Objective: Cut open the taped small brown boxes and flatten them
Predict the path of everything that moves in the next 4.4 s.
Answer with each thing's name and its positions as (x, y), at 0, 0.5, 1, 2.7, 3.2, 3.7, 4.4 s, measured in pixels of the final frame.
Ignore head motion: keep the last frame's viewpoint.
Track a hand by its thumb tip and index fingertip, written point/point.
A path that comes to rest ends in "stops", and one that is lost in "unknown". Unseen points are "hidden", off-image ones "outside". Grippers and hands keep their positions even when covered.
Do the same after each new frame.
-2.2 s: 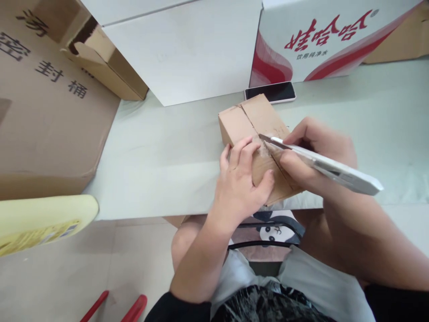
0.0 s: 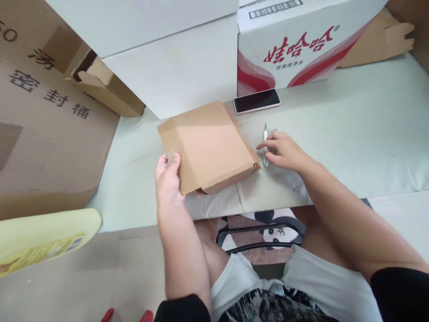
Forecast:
small brown cardboard box: (208, 148) (206, 147) (217, 137) (215, 158) (218, 168) (221, 159) (206, 136)
white utility knife: (265, 145) (269, 134) stops
left hand: (177, 149)/(172, 156) (166, 149)/(176, 150) (174, 148)/(178, 145) unknown
right hand: (264, 153)/(255, 150) (252, 156)/(248, 150) (251, 161)/(242, 133) (268, 137)/(269, 140) (268, 138)/(268, 142) (285, 122)/(280, 131) (267, 136)/(275, 118)

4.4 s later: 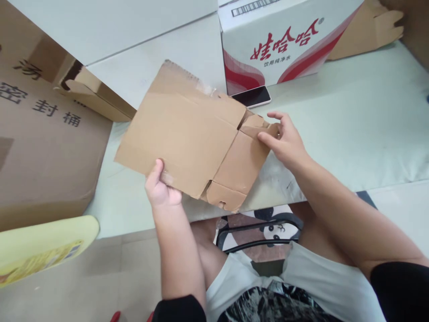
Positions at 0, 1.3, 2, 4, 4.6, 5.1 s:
small brown cardboard box: (194, 139) (412, 2) (370, 32) stops
oblong brown cardboard box: (98, 95) (98, 95) (98, 95) (201, 158) (203, 165) (203, 164)
left hand: (159, 158)/(158, 154) (158, 161)/(160, 167) (183, 153)/(178, 173) unknown
right hand: (257, 135)/(265, 117) (383, 107)/(403, 107) unknown

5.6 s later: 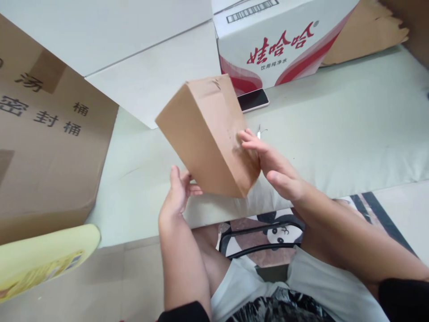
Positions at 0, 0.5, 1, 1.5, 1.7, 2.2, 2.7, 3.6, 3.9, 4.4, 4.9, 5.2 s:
white utility knife: (259, 134) (259, 134) (259, 134) (254, 146) (246, 137) (249, 131) (286, 109) hidden (310, 135) (309, 138) (259, 150) (234, 168)
oblong brown cardboard box: (209, 136) (211, 158) (215, 160) (215, 160) (215, 160) (214, 159) (221, 153) (258, 184) (249, 183) stops
left hand: (172, 160)/(198, 171) (182, 159)/(182, 155) (199, 171)/(196, 155) (201, 173)/(197, 155) (201, 172)/(197, 155) (189, 164)/(171, 145) (174, 149)/(157, 136) (221, 162)/(210, 153) stops
right hand: (265, 176)/(239, 148) (247, 182)/(236, 180) (244, 165)/(241, 168) (259, 160)/(257, 144) (253, 150)/(254, 137) (251, 155)/(246, 144) (266, 149)/(262, 139) (328, 123)/(286, 151) (266, 143)/(264, 139) (292, 127)/(278, 140) (258, 159)/(264, 182) (246, 175)/(255, 192)

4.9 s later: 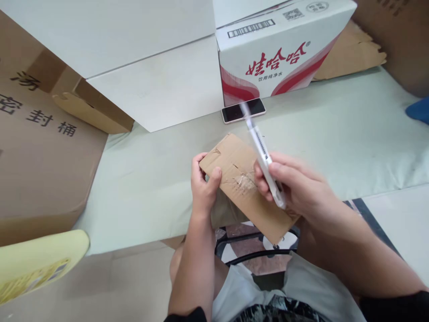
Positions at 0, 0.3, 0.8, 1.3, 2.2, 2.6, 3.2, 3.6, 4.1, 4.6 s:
white utility knife: (263, 156) (242, 171) (299, 169) (296, 201) (291, 201) (299, 200) (289, 201) (289, 202) (287, 208) (289, 207)
right hand: (258, 165)/(263, 187) (247, 180)/(255, 196) (257, 174)/(253, 166) (246, 188)/(241, 190) (244, 188)/(244, 193) (246, 185)/(250, 193) (243, 188)/(243, 192) stops

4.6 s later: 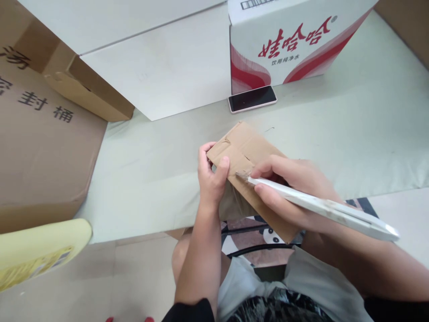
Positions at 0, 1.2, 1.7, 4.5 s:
white utility knife: (318, 205) (343, 189) (353, 173) (290, 210)
oblong brown cardboard box: (255, 180) (261, 181) (265, 180) (261, 177)
right hand: (255, 185)/(255, 188) (274, 174)/(274, 178) (279, 159)/(281, 166) (265, 195)/(260, 191)

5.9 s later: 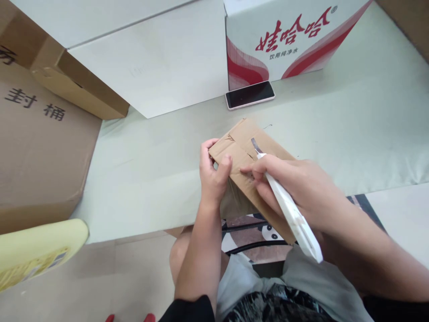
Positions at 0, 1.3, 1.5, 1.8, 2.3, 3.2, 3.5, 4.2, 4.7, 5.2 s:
white utility knife: (286, 201) (285, 206) (285, 207) (284, 206) (282, 207) (281, 203) (281, 203) (274, 186) (273, 187) (280, 192)
right hand: (256, 183)/(259, 187) (253, 183)/(257, 190) (253, 184)/(255, 192) (254, 184)/(255, 192) (252, 185)/(255, 192) (253, 183)/(255, 190) (253, 182)/(256, 190) (254, 176)/(258, 179) (253, 173)/(258, 177) (253, 175)/(261, 178)

